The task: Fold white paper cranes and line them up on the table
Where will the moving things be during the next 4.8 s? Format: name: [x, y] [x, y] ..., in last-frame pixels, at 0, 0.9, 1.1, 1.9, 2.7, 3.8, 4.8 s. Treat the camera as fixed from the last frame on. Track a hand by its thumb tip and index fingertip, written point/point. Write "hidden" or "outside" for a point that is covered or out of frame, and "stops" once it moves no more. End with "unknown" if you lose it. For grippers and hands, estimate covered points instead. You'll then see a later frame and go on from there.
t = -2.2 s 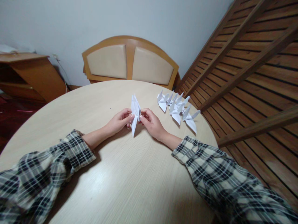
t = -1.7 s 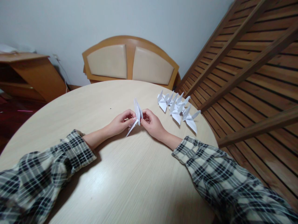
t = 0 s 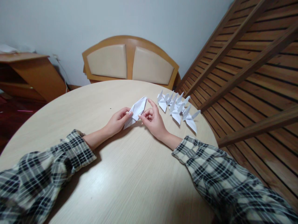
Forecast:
left hand: [133, 114]/[134, 115] [138, 120]/[136, 120] [137, 118]/[136, 119] [135, 119]/[136, 117] unknown
right hand: [139, 116]/[147, 98] [138, 117]/[139, 113] [137, 118]/[137, 118] [142, 117]/[135, 117] [142, 118]/[136, 119] [141, 114]/[146, 112] [137, 116]/[138, 122]

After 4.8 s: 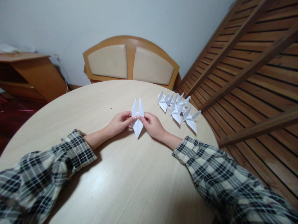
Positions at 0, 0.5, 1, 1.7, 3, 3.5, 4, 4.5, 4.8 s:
white paper crane: [138, 118] [137, 119] [137, 120] [138, 118] [143, 130] [142, 135] stops
left hand: [138, 118]/[136, 121] [138, 120]/[135, 125] [137, 120]/[136, 124] [137, 118]/[133, 123] [141, 129]/[131, 135] [136, 117]/[137, 116] [136, 121]/[137, 119] stops
right hand: [138, 116]/[139, 122] [138, 118]/[138, 123] [137, 119]/[138, 125] [138, 116]/[139, 123] [140, 112]/[143, 120] [134, 122]/[133, 126] [133, 124]/[133, 129] [133, 124]/[134, 129] [133, 123]/[137, 129]

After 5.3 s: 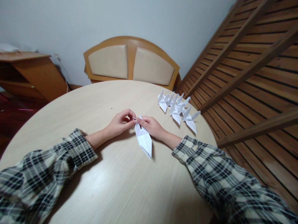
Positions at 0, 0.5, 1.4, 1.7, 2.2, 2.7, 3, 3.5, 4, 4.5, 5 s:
right hand: [136, 119]/[138, 126] [137, 117]/[139, 124] [138, 115]/[141, 122] [138, 115]/[142, 122] [138, 115]/[142, 121] [138, 116]/[142, 122] [139, 114]/[143, 122] [138, 116]/[141, 121] [138, 117]/[140, 121] [138, 118]/[141, 122] [138, 116]/[141, 122]

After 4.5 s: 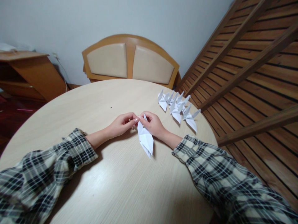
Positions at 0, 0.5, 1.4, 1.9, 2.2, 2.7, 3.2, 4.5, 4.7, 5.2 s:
white paper crane: [145, 134] [144, 133] [138, 122] [137, 119] [140, 115] [133, 113] [135, 117] [139, 119] stops
left hand: [138, 120]/[137, 125] [138, 119]/[136, 123] [135, 114]/[132, 117] [134, 112]/[129, 115] [136, 115]/[132, 124] [131, 110]/[131, 115] [132, 113]/[132, 118] [133, 116]/[130, 121] [135, 115]/[133, 121] [135, 114]/[133, 122]
right hand: [138, 118]/[141, 122] [139, 115]/[141, 121] [138, 116]/[139, 121] [139, 116]/[141, 120] [143, 111]/[145, 112] [139, 117]/[139, 116] [142, 112]/[142, 120] [139, 113]/[140, 119] [143, 110]/[143, 119] [144, 109]/[146, 119]

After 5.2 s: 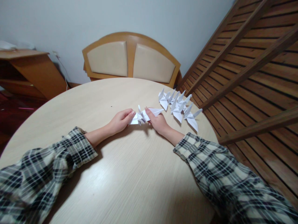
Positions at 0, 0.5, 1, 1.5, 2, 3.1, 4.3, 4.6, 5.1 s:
white paper crane: [141, 117] [142, 120] [142, 115] [141, 114] [142, 117] [144, 112] [167, 112] stops
left hand: [136, 113]/[133, 121] [137, 116]/[133, 123] [135, 112]/[132, 119] [134, 110]/[131, 118] [135, 112]/[133, 119] [131, 111]/[129, 113] [116, 101]/[118, 100] [116, 104]/[119, 102] [123, 124]/[122, 110]
right hand: [145, 107]/[146, 118] [144, 110]/[147, 120] [147, 106]/[148, 116] [148, 105]/[148, 116] [146, 108]/[148, 118] [152, 106]/[153, 116] [168, 118]/[170, 118] [170, 123]/[172, 118] [147, 125]/[153, 105]

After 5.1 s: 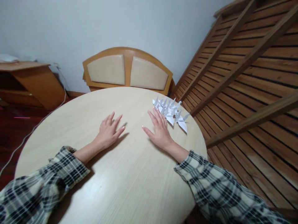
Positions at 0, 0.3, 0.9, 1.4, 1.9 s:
left hand: [124, 127]/[122, 116] [128, 133]/[126, 119] [129, 135]/[127, 124] stops
right hand: [144, 128]/[148, 112] [134, 135]/[138, 119] [133, 136]/[136, 124] unknown

